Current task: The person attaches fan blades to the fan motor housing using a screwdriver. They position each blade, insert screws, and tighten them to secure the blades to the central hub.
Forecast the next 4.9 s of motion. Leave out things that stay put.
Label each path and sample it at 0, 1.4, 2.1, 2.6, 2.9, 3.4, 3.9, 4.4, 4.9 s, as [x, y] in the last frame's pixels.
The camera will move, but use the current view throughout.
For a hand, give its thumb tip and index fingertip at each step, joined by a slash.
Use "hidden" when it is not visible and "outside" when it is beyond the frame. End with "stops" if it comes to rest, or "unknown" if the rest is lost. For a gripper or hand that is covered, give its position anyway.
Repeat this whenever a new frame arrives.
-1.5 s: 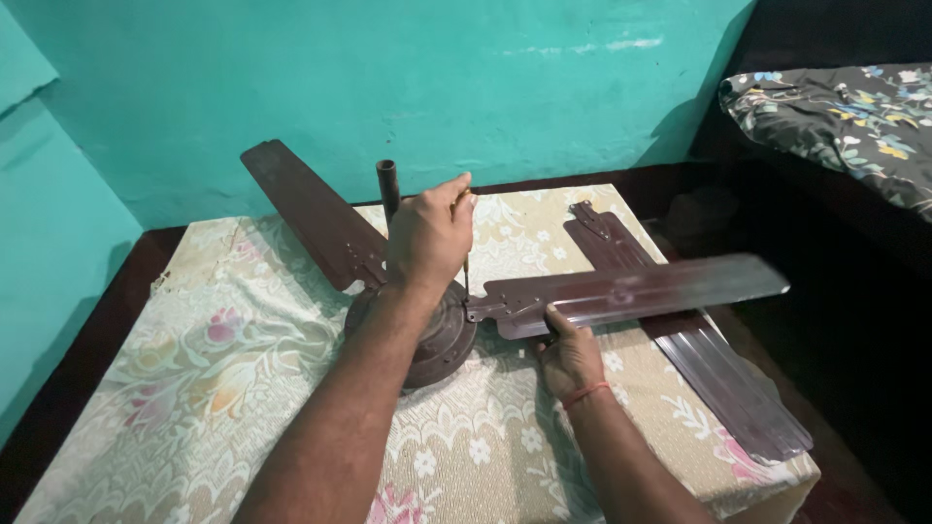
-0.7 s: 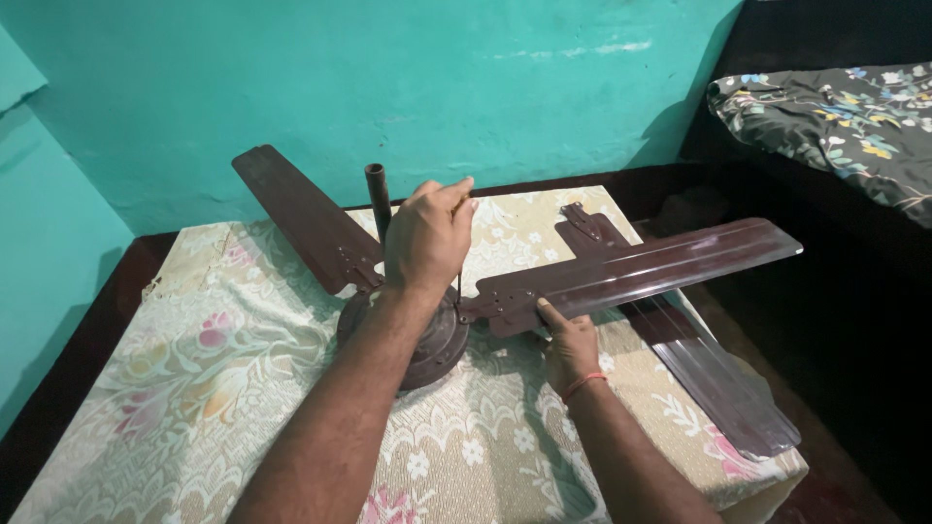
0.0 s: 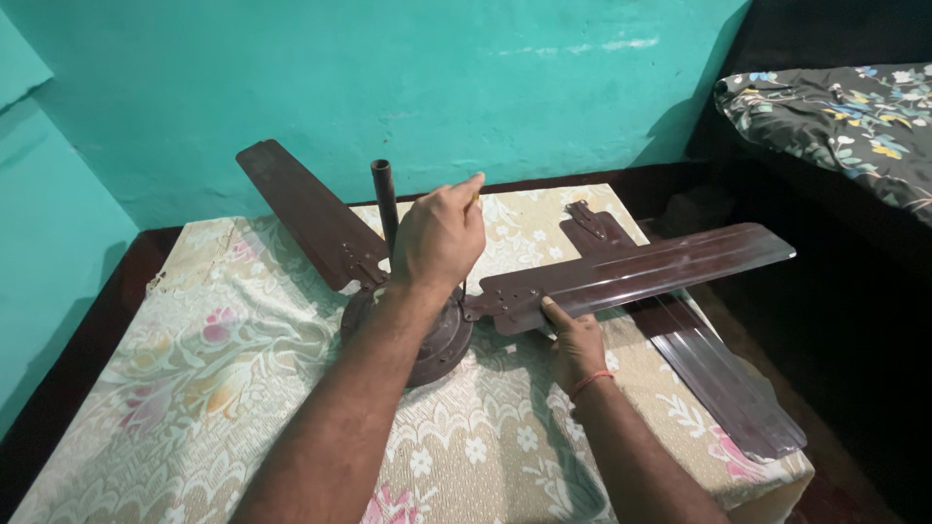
yellow-handled screwdriver: [465, 279] [465, 251] [466, 252] [467, 251] [467, 250] [466, 254] [466, 256] [461, 266] [457, 294]
left hand: [479, 194]/[482, 168] [475, 205]/[470, 187] [475, 201]/[474, 184] [485, 202]/[477, 184] [485, 202]/[475, 183] [475, 200]/[475, 185] [470, 201]/[471, 186] [460, 216]/[459, 195] [460, 243]/[460, 223]
right hand: [545, 301]/[554, 307] [545, 301]/[557, 307] [544, 302]/[554, 306] [544, 301]/[550, 305] [543, 300]/[551, 305] [545, 301]/[552, 308] [545, 304]/[538, 307] [578, 364]/[565, 354] [592, 400]/[577, 390]

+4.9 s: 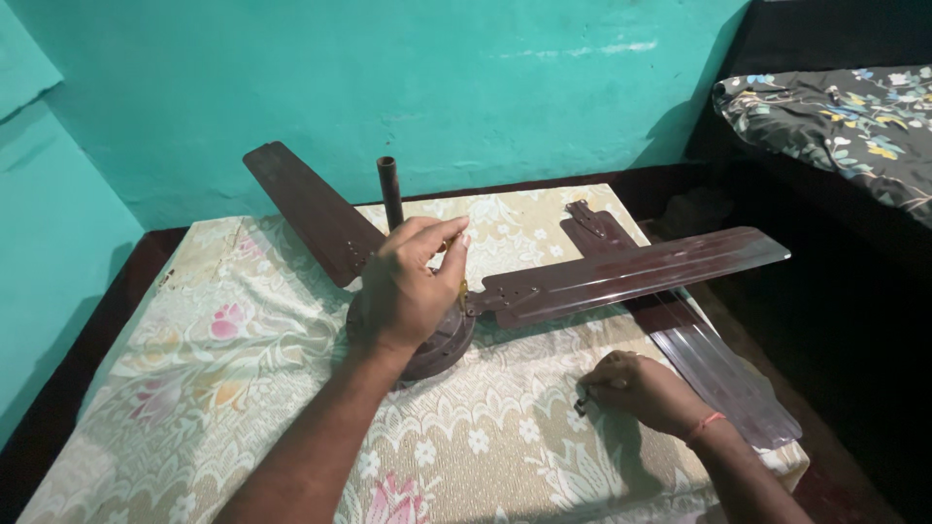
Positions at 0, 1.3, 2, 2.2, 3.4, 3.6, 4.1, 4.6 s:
yellow-handled screwdriver: [462, 288] hidden hidden hidden hidden [452, 259] [469, 251] [473, 251]
small dark screw: [582, 389] [471, 304] [466, 301] [467, 303] [468, 307] stops
left hand: [465, 237]/[464, 217] [395, 248]/[396, 231] [402, 250]/[401, 231] [400, 251]/[396, 232] [430, 233]/[422, 210] [458, 217]/[451, 192] [473, 213]/[469, 191] [473, 209]/[471, 184]
right hand: [595, 394]/[580, 385] [490, 315]/[481, 305] [472, 314]/[466, 309] [473, 314]/[470, 307] [469, 318]/[473, 311] stops

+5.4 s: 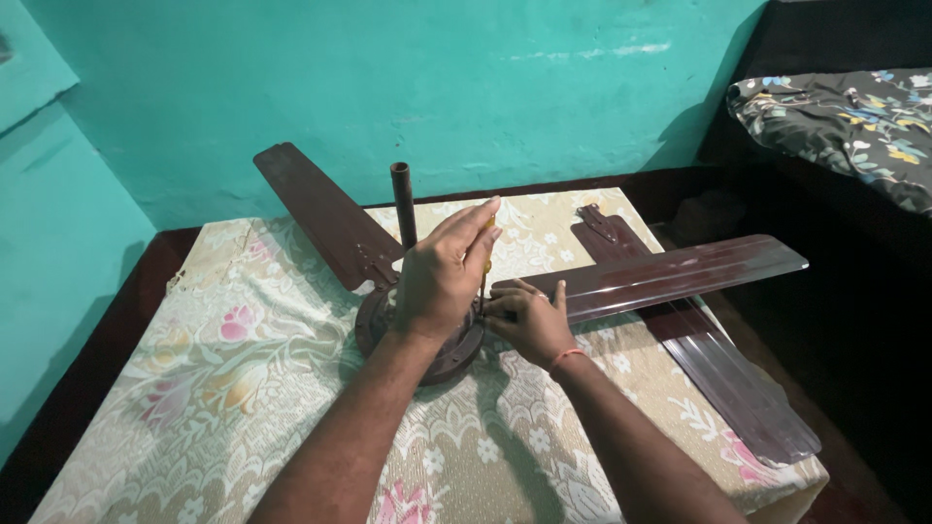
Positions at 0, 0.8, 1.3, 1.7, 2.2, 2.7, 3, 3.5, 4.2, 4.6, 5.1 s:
yellow-handled screwdriver: [486, 266] [484, 263] [470, 269] [451, 272] [450, 272] [450, 273] [453, 274] [450, 272] [467, 270] [469, 266] [470, 263]
left hand: [495, 230]/[493, 198] [490, 229]/[488, 196] [477, 232]/[471, 209] [445, 240]/[439, 218] [445, 240]/[437, 217] [446, 242]/[438, 218] [450, 241]/[442, 217] [445, 243]/[437, 219] [469, 251]/[467, 214] [467, 240]/[461, 206] [469, 234]/[463, 200]
right hand: [482, 326]/[484, 316] [488, 326]/[485, 318] [491, 324]/[485, 319] [487, 358]/[482, 341] [478, 362]/[476, 350] [476, 364]/[462, 355] [489, 331]/[487, 318] [487, 321]/[482, 309] stops

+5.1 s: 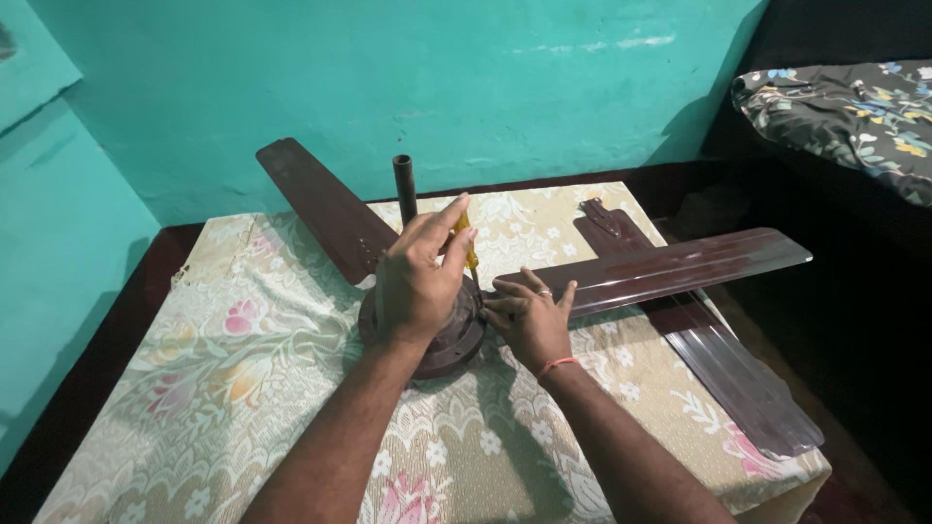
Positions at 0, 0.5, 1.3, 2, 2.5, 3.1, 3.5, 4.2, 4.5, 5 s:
yellow-handled screwdriver: [472, 258] [481, 260] [483, 262] [478, 259] [474, 258] [456, 264] [447, 247] [445, 358] stops
left hand: [471, 229]/[464, 195] [493, 233]/[483, 197] [494, 231]/[486, 195] [490, 229]/[484, 191] [484, 227]/[480, 188] [458, 235]/[452, 202] [452, 250]/[455, 210] [463, 302]/[464, 275] [461, 301]/[459, 275] [459, 301]/[456, 275]
right hand: [486, 314]/[487, 309] [485, 315]/[485, 309] [482, 315]/[484, 309] [477, 313]/[482, 309] [474, 314]/[482, 313] [492, 310]/[492, 302] [561, 319]/[544, 315] [515, 309]/[499, 320] stops

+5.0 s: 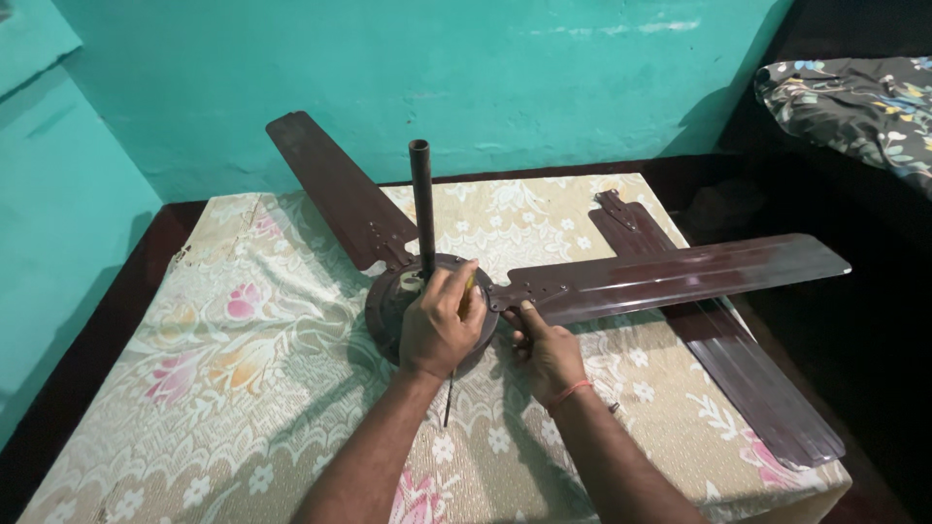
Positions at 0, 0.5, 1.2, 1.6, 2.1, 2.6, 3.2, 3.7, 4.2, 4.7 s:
yellow-handled screwdriver: [457, 349] [456, 349] [463, 350] [461, 353] [459, 354] [459, 352] [460, 351] [459, 350] [458, 337] [486, 239]
brown fan blade: [676, 275] [674, 275] [652, 267] [652, 267] [652, 267] [661, 275] [666, 277] [673, 280] stops
left hand: [475, 291]/[472, 264] [474, 290]/[471, 262] [476, 290]/[474, 263] [475, 295]/[474, 266] [474, 296]/[474, 269] [477, 296]/[475, 266] [478, 296]/[475, 266] [475, 293]/[473, 265] [470, 284]/[467, 253] [484, 205]/[473, 170]
right hand: [525, 305]/[510, 315] [524, 306]/[509, 316] [544, 333]/[527, 341] [538, 328]/[519, 314] [507, 312]/[502, 297] [500, 307]/[495, 295] [498, 310]/[492, 304] [496, 311]/[495, 299] stops

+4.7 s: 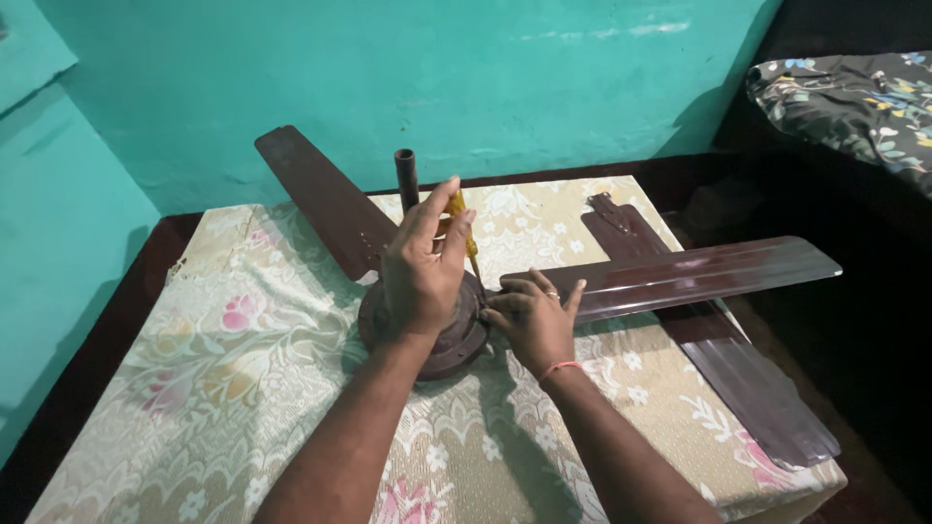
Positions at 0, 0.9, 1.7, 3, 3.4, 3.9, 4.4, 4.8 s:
left hand: [468, 212]/[455, 178] [496, 232]/[486, 186] [489, 227]/[482, 182] [497, 224]/[492, 180] [503, 224]/[498, 177] [498, 221]/[491, 176] [497, 224]/[492, 179] [505, 222]/[493, 176]
right hand: [485, 314]/[490, 307] [485, 315]/[490, 306] [484, 314]/[487, 303] [480, 315]/[488, 308] [479, 316]/[487, 308] [498, 316]/[509, 292] [541, 309]/[551, 317] [535, 309]/[530, 318]

